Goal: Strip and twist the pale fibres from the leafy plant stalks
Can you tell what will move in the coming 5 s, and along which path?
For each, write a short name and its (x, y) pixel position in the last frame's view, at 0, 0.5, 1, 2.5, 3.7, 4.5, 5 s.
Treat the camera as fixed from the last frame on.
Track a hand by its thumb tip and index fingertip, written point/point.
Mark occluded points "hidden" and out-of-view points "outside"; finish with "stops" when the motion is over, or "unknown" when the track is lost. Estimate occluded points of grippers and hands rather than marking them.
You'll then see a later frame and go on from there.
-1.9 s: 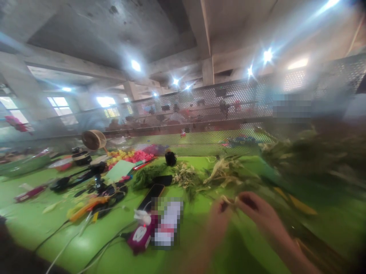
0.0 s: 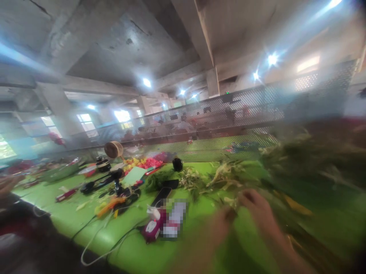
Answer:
leafy stalk with pale fibres: (233, 202) (230, 200) (231, 205) (225, 195) (229, 202) (230, 201) (232, 200)
left hand: (235, 215)/(239, 217) (230, 202)/(234, 206) (235, 212)/(233, 210) (226, 197)/(225, 198) (234, 205)/(234, 205) (230, 200)/(234, 204) (232, 203)/(238, 207)
right hand: (240, 195)/(243, 200) (237, 196)/(238, 199) (237, 197)/(240, 201) (229, 203)/(233, 210) (231, 199)/(234, 202) (235, 197)/(238, 198) (237, 195)/(240, 197)

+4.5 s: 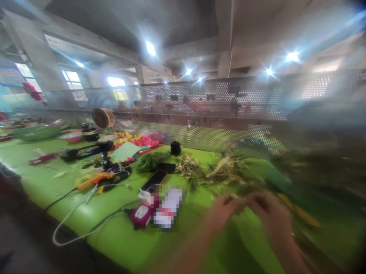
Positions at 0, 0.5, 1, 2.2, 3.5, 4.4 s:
leafy stalk with pale fibres: (239, 201) (241, 200) (243, 204) (233, 196) (228, 199) (226, 202)
left hand: (240, 200)/(241, 204) (241, 204)/(244, 208) (239, 215)/(244, 219) (232, 198)/(234, 200) (231, 196)/(227, 199) (224, 193)/(220, 197)
right hand: (248, 199)/(250, 200) (250, 196)/(252, 199) (250, 197)/(253, 199) (237, 203)/(237, 204) (233, 208)/(232, 211) (225, 214)/(223, 211)

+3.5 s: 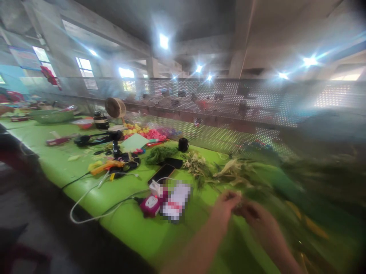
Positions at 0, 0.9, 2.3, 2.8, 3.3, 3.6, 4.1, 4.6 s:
leafy stalk with pale fibres: (238, 199) (235, 202) (217, 185) (221, 189) hidden hidden hidden hidden
leafy stalk with splayed pale fibres: hidden hidden hidden hidden (224, 186) (233, 177) (235, 182) (234, 183)
left hand: (242, 198)/(237, 200) (235, 194)/(230, 197) (217, 178)/(213, 182) (220, 181)/(218, 184) (224, 181)/(222, 183) (228, 183)/(230, 185) (237, 202)/(234, 200) (234, 200)/(230, 199)
right hand: (242, 209)/(240, 212) (232, 214)/(230, 210) unknown

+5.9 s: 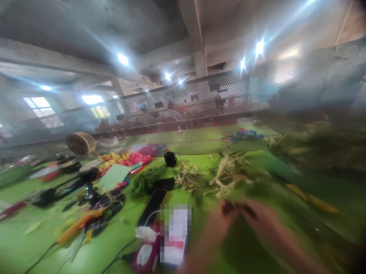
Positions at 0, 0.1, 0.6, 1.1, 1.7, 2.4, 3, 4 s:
leafy stalk with splayed pale fibres: (229, 194) (226, 195) (224, 192) (228, 192) (233, 192) (236, 192) (234, 193) (233, 192)
left hand: (239, 212)/(235, 208) (238, 210)/(234, 207) (235, 207)/(233, 204) (242, 213)/(241, 204) (242, 213)/(238, 203) (240, 213)/(235, 211) (240, 213)/(235, 213) (239, 211)/(232, 209)

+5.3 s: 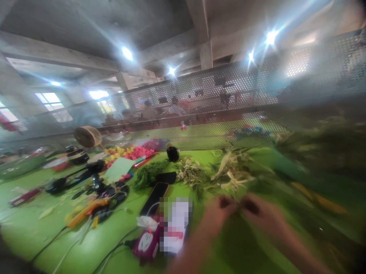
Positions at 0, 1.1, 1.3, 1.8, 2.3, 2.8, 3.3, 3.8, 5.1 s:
leafy stalk with splayed pale fibres: (235, 188) (237, 187) (237, 187) (237, 188) (238, 190) (238, 191) (239, 195) (242, 192) (221, 187)
left hand: (239, 207)/(234, 206) (241, 208)/(233, 206) (241, 208)/(233, 206) (242, 209)/(234, 206) (242, 209)/(235, 208) (241, 210)/(240, 208) (240, 210)/(239, 209) (244, 221)/(241, 210) (233, 198)/(231, 194)
right hand: (243, 209)/(242, 211) (247, 207)/(248, 209) (246, 209)/(241, 201) (243, 206)/(243, 209) (244, 202)/(245, 208) (241, 202)/(240, 203) (243, 205)/(243, 208) (244, 200)/(245, 203) (241, 202)/(244, 200)

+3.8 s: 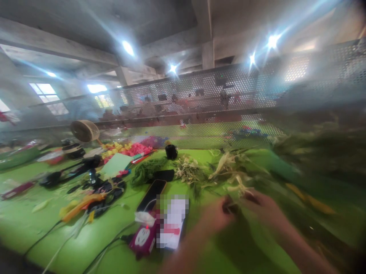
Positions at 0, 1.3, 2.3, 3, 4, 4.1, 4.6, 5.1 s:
leafy stalk with splayed pale fibres: (238, 191) (218, 185) (228, 196) (232, 202) stops
left hand: (239, 219)/(237, 209) (229, 196)/(228, 192) (235, 207)/(235, 207) (237, 208)/(235, 204) (241, 206)/(239, 205) (243, 210)/(240, 209) (244, 210)/(239, 203) (246, 212)/(234, 202)
right hand: (240, 199)/(241, 201) (237, 201)/(240, 198) (244, 199)/(241, 187) (240, 201)/(238, 202) (242, 199)/(244, 204) stops

